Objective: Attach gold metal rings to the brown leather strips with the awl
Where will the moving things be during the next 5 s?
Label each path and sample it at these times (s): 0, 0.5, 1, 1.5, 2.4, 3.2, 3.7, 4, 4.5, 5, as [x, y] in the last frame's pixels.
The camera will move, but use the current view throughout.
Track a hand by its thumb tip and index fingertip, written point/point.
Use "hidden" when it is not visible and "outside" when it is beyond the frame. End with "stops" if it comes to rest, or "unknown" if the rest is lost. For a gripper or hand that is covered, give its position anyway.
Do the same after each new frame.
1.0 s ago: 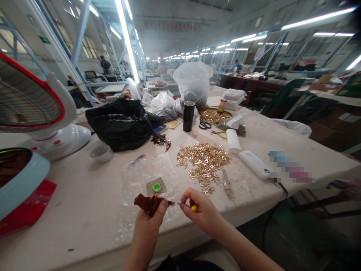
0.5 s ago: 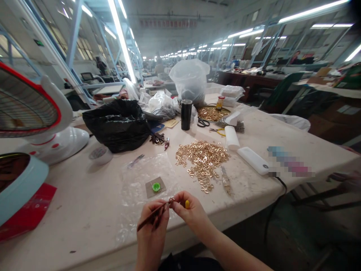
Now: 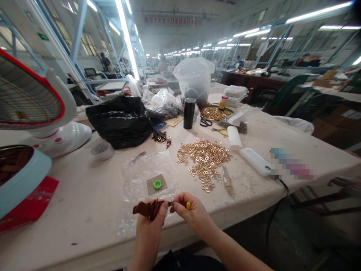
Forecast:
yellow-handled awl: [188, 205] [182, 215] [180, 214] [182, 216] [183, 208] [182, 181] [168, 176] [173, 176] [181, 184] [176, 201]
bunch of brown leather strips: [148, 209] [152, 206] [151, 210] [156, 215] [156, 215] [137, 208] [127, 209] [127, 208] [136, 207] [140, 209]
brown leather strip: hidden hidden hidden [161, 199] [176, 197] [154, 194] [144, 193] [143, 192] [152, 190] [160, 197]
left hand: [165, 202]/[163, 207] [169, 204]/[165, 213] [167, 208]/[163, 220] [170, 212]/[170, 218] [172, 212]/[170, 218] [155, 208]/[150, 211] [145, 206]/[140, 209] [145, 205]/[141, 207] [152, 206]/[148, 208] [158, 211]/[154, 213]
right hand: [172, 204]/[174, 207] [173, 210]/[171, 218] [170, 209]/[174, 219] [169, 218]/[174, 221] [170, 205]/[167, 206] [176, 172]/[171, 182] [162, 170]/[161, 178] [167, 168]/[165, 177] [175, 172]/[170, 186] [161, 201]/[164, 206]

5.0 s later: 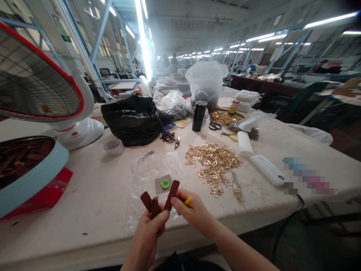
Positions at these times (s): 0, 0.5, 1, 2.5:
yellow-handled awl: [187, 202] [186, 205] [187, 211] [214, 190]
bunch of brown leather strips: [151, 205] [156, 209] [106, 209] [168, 217]
brown leather strip: [172, 196] [178, 198] [115, 199] [121, 196]
left hand: [169, 209]/[164, 212] [174, 213]/[168, 212] [111, 208]/[107, 212] [179, 213]/[178, 209]
right hand: [173, 200]/[174, 206] [168, 212]/[167, 217] [175, 200]/[171, 213] [215, 191]/[213, 190]

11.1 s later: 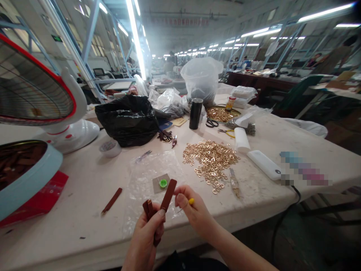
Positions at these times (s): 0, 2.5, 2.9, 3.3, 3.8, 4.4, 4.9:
yellow-handled awl: [190, 202] hidden hidden [173, 225] [180, 235] [200, 208] [212, 207]
bunch of brown leather strips: [149, 212] hidden [104, 216] [117, 225] [151, 215] [140, 211] [164, 215]
brown leather strip: [168, 196] hidden [117, 199] [117, 201] stops
brown leather strip: hidden hidden hidden hidden hidden [174, 199] [171, 207]

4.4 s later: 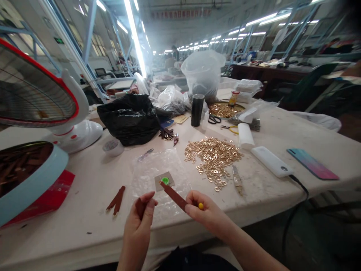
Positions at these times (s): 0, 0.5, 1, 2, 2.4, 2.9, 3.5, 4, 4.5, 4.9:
yellow-handled awl: [200, 206] [213, 205] [212, 179] [204, 205] [199, 208] [196, 210] [194, 216] stops
bunch of brown leather strips: [141, 209] [165, 212] [159, 216] [170, 214] [178, 221] [167, 220] [164, 214] [165, 216] stops
brown leather strip: [175, 196] [172, 204] [159, 211] [167, 211] [171, 222] [164, 220] [158, 210] [158, 212] stops
gold metal ring: hidden hidden hidden [192, 198] [185, 201] [181, 202] [180, 205] [180, 208] stops
left hand: [156, 203]/[156, 195] [173, 208]/[174, 205] [171, 207]/[170, 200] [183, 207]/[182, 204] [178, 214]/[183, 206] [176, 212]/[178, 206] [176, 206]/[175, 207] [177, 208]/[176, 209] [179, 209]/[178, 212] [181, 209]/[178, 213]
right hand: [186, 209]/[193, 211] [199, 200]/[202, 204] [213, 179]/[212, 180] [196, 202]/[193, 201] [189, 204]/[182, 202] [185, 207]/[181, 209] [185, 211]/[184, 215] [184, 212]/[184, 219] [184, 214]/[186, 222] [184, 213]/[187, 221]

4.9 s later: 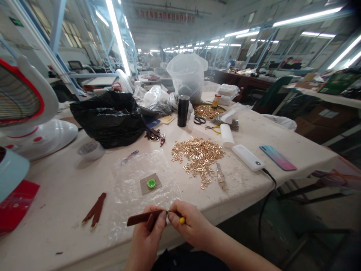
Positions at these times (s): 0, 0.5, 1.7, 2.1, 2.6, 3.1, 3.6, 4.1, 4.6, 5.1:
yellow-handled awl: [182, 220] [182, 220] [180, 222] [181, 220] [181, 220] [184, 221] [183, 215] [179, 214] [181, 213] [179, 208]
bunch of brown leather strips: [151, 223] [148, 221] [150, 223] [150, 224] [152, 223] [148, 218] [153, 220] [159, 225] [159, 224] [156, 223]
brown leather strip: [146, 218] [147, 211] [147, 213] [147, 214] [149, 214] [150, 209] [155, 206] [159, 210] [169, 204] [171, 196]
left hand: [167, 212]/[165, 216] [162, 213]/[162, 220] [165, 214]/[164, 218] [164, 215]/[163, 221] [164, 215]/[164, 225] [163, 212]/[158, 228] [169, 214]/[165, 224] [168, 222]/[171, 222] [171, 216]/[172, 215] [167, 217]/[169, 217]
right hand: [170, 216]/[174, 223] [172, 216]/[173, 225] [169, 218]/[169, 225] [168, 218]/[169, 226] [169, 217]/[173, 225] [170, 223]/[165, 220] [168, 219]/[171, 224] [168, 220]/[170, 217] [170, 213]/[174, 212] [166, 210]/[166, 210]

